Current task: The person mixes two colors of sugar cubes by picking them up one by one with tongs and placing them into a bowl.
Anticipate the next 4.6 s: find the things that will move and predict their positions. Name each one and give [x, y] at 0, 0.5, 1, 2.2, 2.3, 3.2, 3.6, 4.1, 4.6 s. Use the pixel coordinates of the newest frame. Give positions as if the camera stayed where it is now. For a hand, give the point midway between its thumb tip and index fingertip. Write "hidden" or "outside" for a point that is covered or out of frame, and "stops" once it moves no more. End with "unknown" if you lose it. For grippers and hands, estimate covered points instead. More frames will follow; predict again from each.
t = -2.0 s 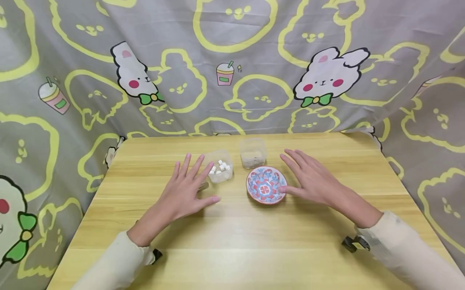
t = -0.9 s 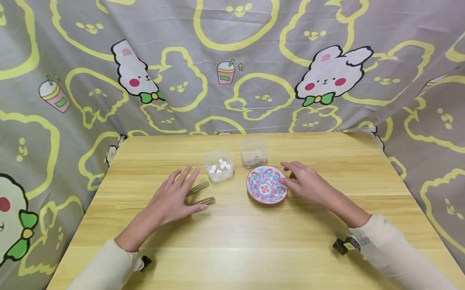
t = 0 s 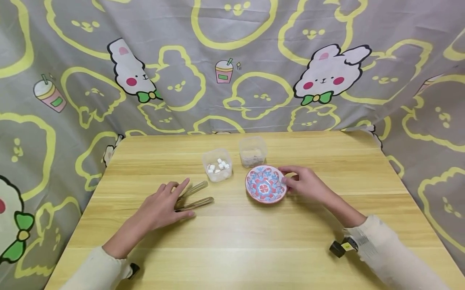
metal tongs: [175, 205] [175, 205] [175, 204] [176, 186] [176, 184] [177, 171] [180, 166] [188, 166] [192, 165]
left hand: [191, 197] [188, 200] [186, 203] [191, 186] [192, 183] [191, 170] [192, 164] [201, 167] [200, 169]

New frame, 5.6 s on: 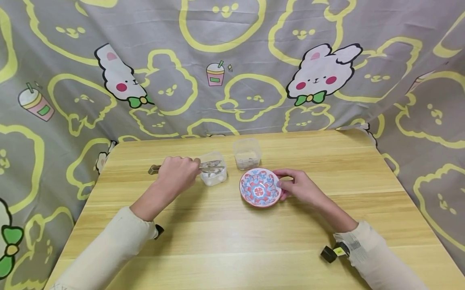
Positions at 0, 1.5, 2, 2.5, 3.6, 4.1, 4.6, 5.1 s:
metal tongs: [187, 168] [183, 165] [182, 165] [182, 165] [210, 176] [218, 183] [218, 184] [204, 174]
white sugar cube: hidden hidden hidden hidden [251, 169] [256, 180] [256, 190] [256, 190]
left hand: [193, 171] [191, 168] [192, 166] [195, 162] [223, 176] [230, 183] [230, 183] [217, 173]

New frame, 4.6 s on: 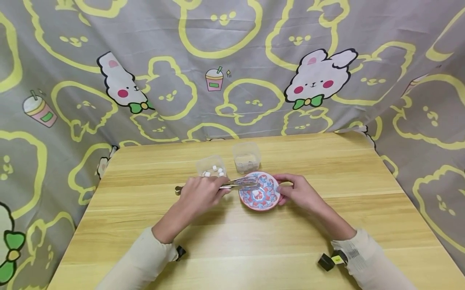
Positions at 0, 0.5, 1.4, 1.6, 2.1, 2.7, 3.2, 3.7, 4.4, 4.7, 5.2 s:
metal tongs: [217, 187] [203, 177] [181, 166] [181, 164] [182, 165] [186, 164] [186, 165] [185, 164] [181, 167] [178, 168] [177, 167]
left hand: [229, 186] [216, 176] [195, 165] [193, 164] [191, 169] [190, 171] [188, 169] [185, 171] [191, 170] [189, 169] [190, 164]

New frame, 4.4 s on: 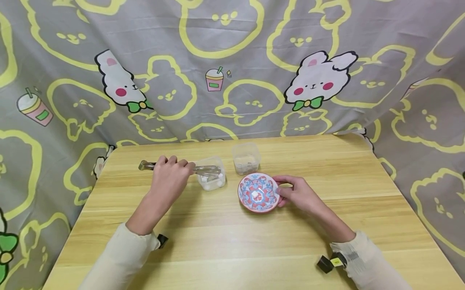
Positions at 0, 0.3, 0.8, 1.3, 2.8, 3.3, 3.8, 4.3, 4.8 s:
metal tongs: [180, 168] [177, 168] [176, 168] [184, 170] [219, 182] [214, 177] [203, 171] [189, 171] [178, 168]
white sugar cube: hidden hidden [219, 163] [227, 166] [257, 183] [259, 191] stops
left hand: [191, 170] [188, 169] [189, 165] [196, 166] [229, 181] [224, 176] [213, 170] [200, 169] [190, 165]

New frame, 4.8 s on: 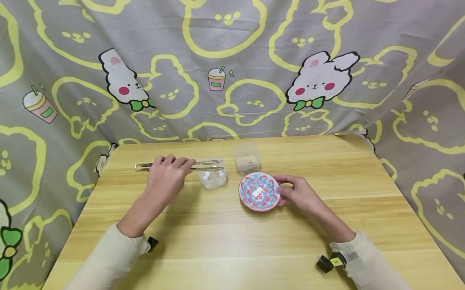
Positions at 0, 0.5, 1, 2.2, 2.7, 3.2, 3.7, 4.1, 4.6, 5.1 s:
metal tongs: [179, 166] [178, 163] [183, 164] [188, 165] stops
left hand: [191, 163] [185, 161] [186, 163] [189, 169] stops

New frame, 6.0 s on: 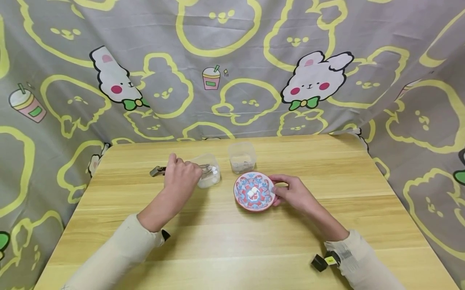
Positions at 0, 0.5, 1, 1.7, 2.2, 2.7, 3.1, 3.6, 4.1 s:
metal tongs: [182, 170] [182, 169] [182, 167] [179, 167] [174, 168] [173, 168] [182, 171] [197, 177] [205, 179]
white sugar cube: hidden hidden hidden hidden [212, 165] [213, 162] [224, 165] [239, 177] [246, 178]
left hand: [184, 175] [184, 173] [184, 172] [180, 169] [176, 168] [174, 166] [189, 167] [204, 175] [209, 177]

